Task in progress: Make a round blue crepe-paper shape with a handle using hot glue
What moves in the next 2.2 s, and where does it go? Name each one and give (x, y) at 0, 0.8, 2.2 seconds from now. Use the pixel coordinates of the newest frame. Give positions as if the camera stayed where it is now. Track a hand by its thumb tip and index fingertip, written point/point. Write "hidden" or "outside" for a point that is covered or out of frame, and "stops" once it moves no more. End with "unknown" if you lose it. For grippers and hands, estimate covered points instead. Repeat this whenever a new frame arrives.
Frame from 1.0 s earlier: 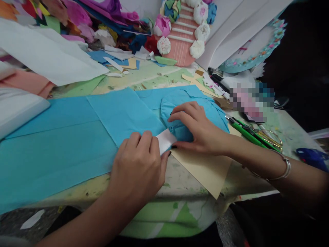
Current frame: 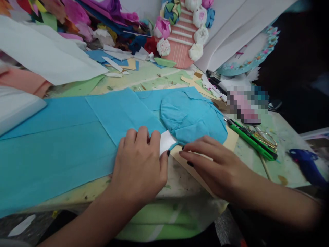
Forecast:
left hand: (163, 150)/(156, 147) (160, 154)/(154, 150) (156, 156)/(153, 143)
right hand: (195, 162)/(181, 154) (184, 172)/(173, 154) (182, 172)/(167, 158)

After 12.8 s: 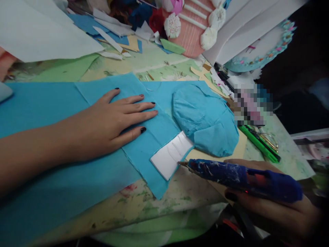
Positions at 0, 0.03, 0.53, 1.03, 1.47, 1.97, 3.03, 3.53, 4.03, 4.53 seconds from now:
blue crepe-paper strip: (145, 139) (145, 139) (145, 139) (145, 139) (145, 139) (145, 139) (145, 139) (134, 123) (138, 120) (149, 111)
dark blue hot glue gun: (246, 179) (246, 180) (219, 173) (241, 191) (224, 190) (240, 175) (243, 190) hidden hidden hidden
left hand: (144, 129)/(162, 112) (144, 129)/(162, 112) (144, 128)/(161, 113) (147, 130)/(158, 116) (146, 129)/(161, 116) (144, 128)/(160, 115) (131, 101)/(129, 78) (125, 92)/(102, 73) (118, 77)/(106, 72) (135, 21)/(125, 24)

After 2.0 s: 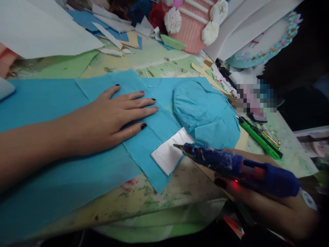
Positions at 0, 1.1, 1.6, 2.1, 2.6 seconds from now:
blue crepe-paper strip: (146, 135) (146, 135) (135, 119) (138, 117) (148, 105)
dark blue hot glue gun: (240, 169) (244, 185) hidden hidden hidden
left hand: (145, 124)/(161, 111) (131, 97)/(128, 73) (125, 88)/(101, 69) (118, 72)/(106, 67) (133, 10)/(123, 15)
right hand: (224, 181)/(229, 181) (225, 190)/(222, 175) unknown

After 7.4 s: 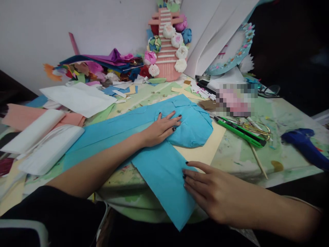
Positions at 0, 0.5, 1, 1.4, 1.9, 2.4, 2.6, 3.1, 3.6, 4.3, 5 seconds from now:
round blue crepe-paper shape with handle: (191, 128) (190, 128) (189, 128) (188, 129) (185, 128) (184, 127) (184, 128) (178, 127) (177, 126) (170, 128) (158, 116)
blue crepe-paper strip: (167, 180) (165, 179) (165, 178) (159, 183) (160, 184) (152, 184) (157, 183) (166, 176) (169, 179) (180, 187) hidden
left hand: (174, 129)/(182, 126) (177, 138)/(183, 124) (171, 147)/(184, 123) (172, 147)/(184, 124) (170, 145)/(183, 125) (170, 146)/(183, 125) (170, 146)/(183, 125) (164, 118)/(174, 109) (143, 182)/(156, 148) (143, 182)/(159, 166) unknown
right hand: (194, 199)/(189, 193) (194, 202)/(190, 195) (195, 201)/(190, 196) (179, 210)/(157, 172) (148, 201)/(142, 154) (142, 218)/(136, 165) (152, 208)/(145, 160) (183, 167)/(170, 151) (194, 149)/(188, 127) (206, 137)/(196, 121) (207, 83)/(199, 80)

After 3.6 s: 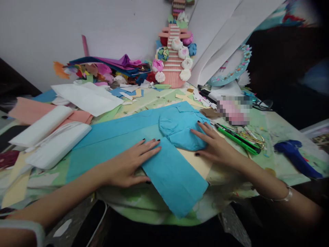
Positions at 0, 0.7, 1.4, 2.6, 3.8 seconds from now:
round blue crepe-paper shape with handle: (183, 130) (176, 132) (176, 120) (185, 166) (179, 165)
blue crepe-paper strip: (175, 178) (185, 187) hidden (169, 116) (169, 108)
left hand: (149, 181)/(163, 149) (149, 181)/(165, 166) outside (155, 114)/(154, 109) (145, 109)/(151, 105)
right hand: (197, 153)/(191, 132) (207, 143)/(199, 127) (216, 97)/(208, 93) (180, 113)/(186, 117) (181, 100)/(185, 90)

